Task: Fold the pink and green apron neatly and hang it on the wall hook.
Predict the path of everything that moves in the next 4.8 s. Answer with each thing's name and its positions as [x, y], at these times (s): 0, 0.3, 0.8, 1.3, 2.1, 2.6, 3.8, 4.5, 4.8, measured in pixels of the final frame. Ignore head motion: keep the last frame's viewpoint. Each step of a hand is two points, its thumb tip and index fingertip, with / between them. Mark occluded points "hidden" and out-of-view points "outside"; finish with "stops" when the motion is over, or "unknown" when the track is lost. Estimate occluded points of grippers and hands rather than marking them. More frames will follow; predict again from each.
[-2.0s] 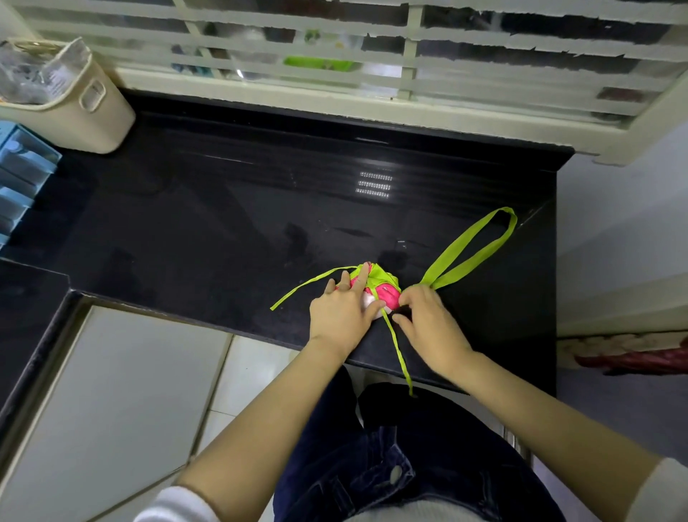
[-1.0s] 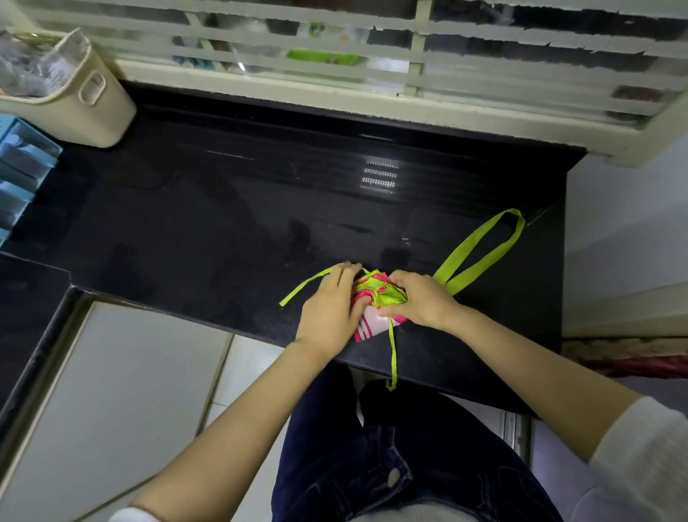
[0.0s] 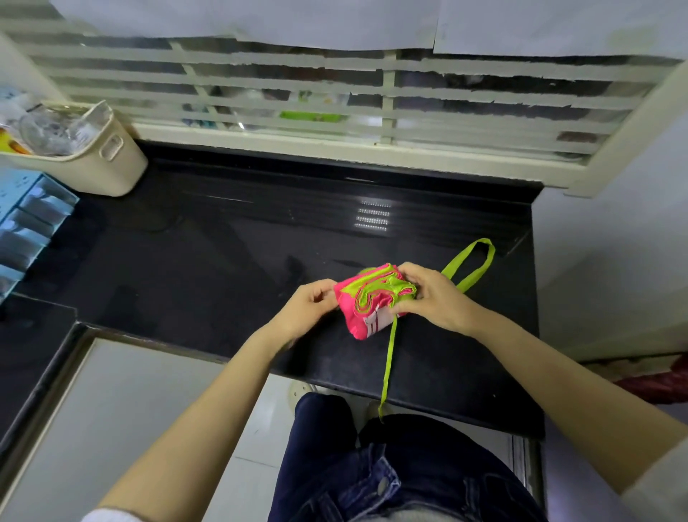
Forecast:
pink and green apron: [373, 299] [377, 294] [370, 254] [376, 181] [388, 303] [380, 315] [365, 287] [366, 325] [378, 340]
left hand: [343, 296]/[352, 300] [386, 297]/[370, 260] [368, 249]/[352, 245] [375, 173]/[366, 158] [378, 297]/[371, 295] [379, 322]/[377, 300] [354, 318]/[364, 327] [340, 294]/[339, 304] [349, 315]/[350, 319]
right hand: [387, 311]/[388, 288] [380, 307]/[383, 282] [376, 286]/[388, 260] [399, 203]/[392, 201] [376, 288]/[371, 286] [382, 328]/[370, 290] [384, 294]/[382, 269] [403, 306]/[383, 303] [411, 342]/[385, 329]

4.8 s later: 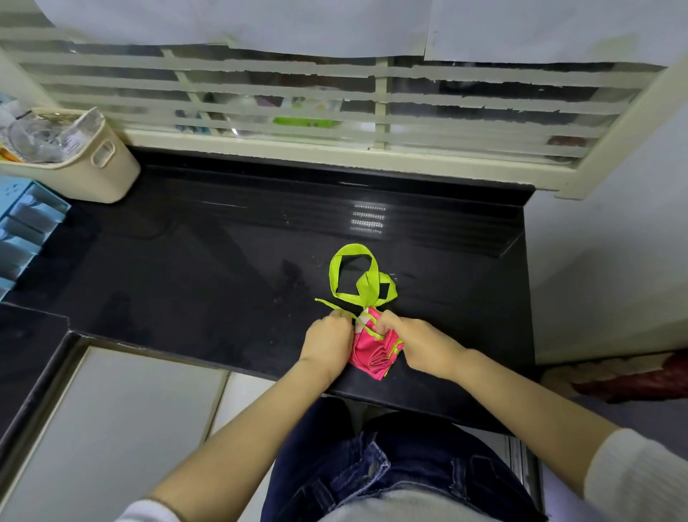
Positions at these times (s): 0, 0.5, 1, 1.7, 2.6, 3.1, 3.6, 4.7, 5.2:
pink and green apron: [374, 344] [377, 348] [367, 351] [379, 310] [356, 318] [350, 320] [364, 317] [360, 291] [351, 314]
left hand: [345, 320]/[346, 323] [354, 325]/[348, 336] [338, 330]/[337, 337] [333, 281]/[334, 297] [358, 251]/[359, 266] [361, 248]/[361, 266] [357, 269]/[343, 272] [358, 334]/[365, 338] [331, 321]/[351, 308]
right hand: [407, 345]/[381, 333] [379, 337]/[372, 331] [398, 369]/[362, 340] [396, 310]/[387, 292] [374, 323]/[371, 292] [372, 327]/[348, 278] [381, 325]/[367, 283] [378, 299]/[369, 262] [384, 319]/[353, 293]

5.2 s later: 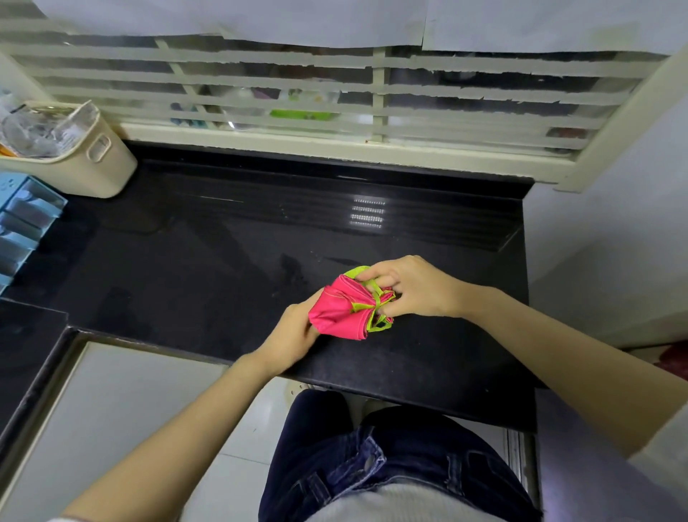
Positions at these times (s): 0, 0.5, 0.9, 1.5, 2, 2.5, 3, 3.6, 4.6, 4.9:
pink and green apron: [348, 308] [362, 341] [365, 358] [367, 361] [358, 366] [360, 366] [365, 362] [363, 363] [371, 364] [376, 366]
left hand: [328, 315]/[348, 302] [333, 330]/[355, 311] [314, 371]/[339, 356] [341, 339]/[350, 340] [337, 341]/[338, 337] [335, 337]/[347, 339] [338, 338]/[348, 335] [318, 336]/[325, 343] [347, 348]/[348, 349] [348, 349]/[355, 353]
right hand: [381, 312]/[350, 287] [395, 332]/[361, 314] [372, 340]/[366, 340] [373, 332]/[373, 349] [367, 337]/[356, 346] [349, 335]/[345, 335] [344, 346]/[339, 344] [342, 342]/[344, 350] [349, 338]/[347, 345] [353, 341]/[352, 345]

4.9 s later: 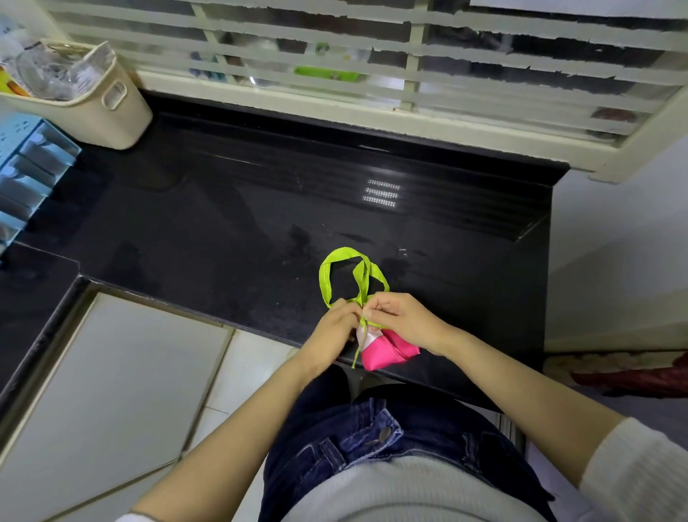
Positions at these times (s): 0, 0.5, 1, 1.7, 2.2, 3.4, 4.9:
pink and green apron: [384, 342] [389, 340] [393, 344] [381, 335] [389, 325] [394, 328] [390, 351]
left hand: [356, 323]/[364, 327] [370, 317]/[364, 320] [373, 307]/[380, 312] [325, 339]/[338, 342] [378, 341]/[375, 313] [374, 325]/[384, 315] [378, 349]/[390, 337]
right hand: [362, 315]/[361, 319] [371, 305]/[367, 309] [375, 305]/[373, 312] [407, 323]/[408, 330] [396, 332]/[397, 312] [409, 337]/[408, 319] [383, 367]/[397, 339]

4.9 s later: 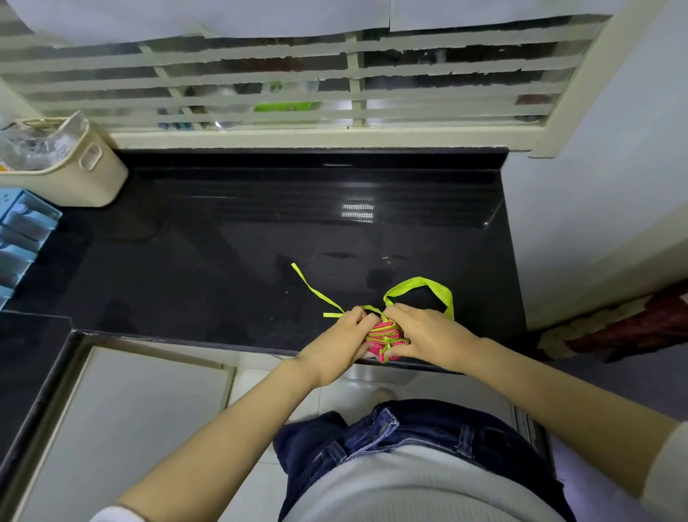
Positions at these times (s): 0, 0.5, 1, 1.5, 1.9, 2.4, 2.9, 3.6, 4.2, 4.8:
pink and green apron: [384, 337] [377, 327] [394, 295] [379, 250] [365, 246] [362, 244] [346, 207] [358, 206] [368, 224] [364, 262]
left hand: [372, 338]/[381, 325] [372, 317]/[365, 294] [385, 267]/[375, 282] [363, 263]/[360, 282] [356, 266]/[357, 246] [357, 253]/[360, 249] [334, 209]/[338, 215] [343, 212]/[349, 216] [355, 231]/[357, 233] [355, 264]/[360, 260]
right hand: [380, 352]/[388, 325] [381, 331]/[376, 307] [386, 297]/[392, 276] [385, 249]/[392, 241] [380, 244]/[377, 235] [378, 241]/[383, 231] [364, 244]/[358, 238] [373, 269]/[364, 259] [387, 240]/[366, 240] [380, 232]/[379, 224]

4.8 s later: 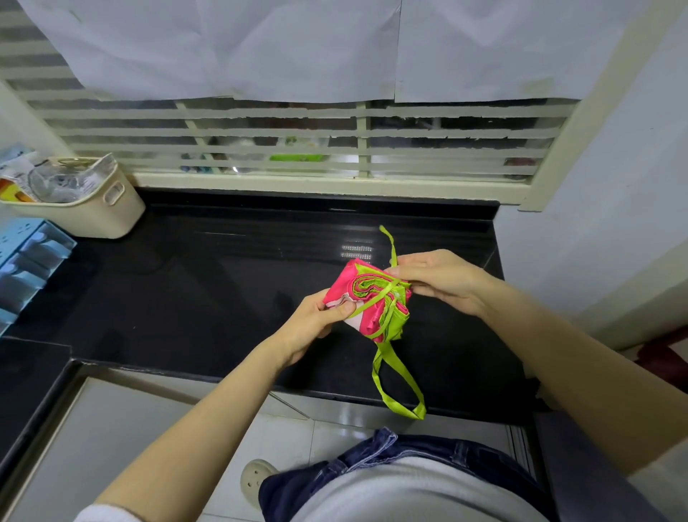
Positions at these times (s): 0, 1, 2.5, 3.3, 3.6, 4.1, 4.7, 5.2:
pink and green apron: [369, 299] [392, 299] [368, 311] [361, 351] [348, 315] [329, 321] [349, 329] [345, 306]
left hand: [360, 301]/[365, 298] [368, 309]/[383, 307] [352, 333]/[366, 323] [339, 328]/[346, 335] [366, 329]/[372, 334] [330, 346]/[332, 310] [340, 332]/[337, 301] [342, 301]/[330, 297]
right hand: [385, 272]/[384, 264] [416, 261]/[415, 274] [403, 273]/[394, 286] [363, 318]/[371, 328] [374, 356]/[367, 355] [383, 331]/[375, 340] [347, 337]/[349, 317] [338, 313]/[354, 291]

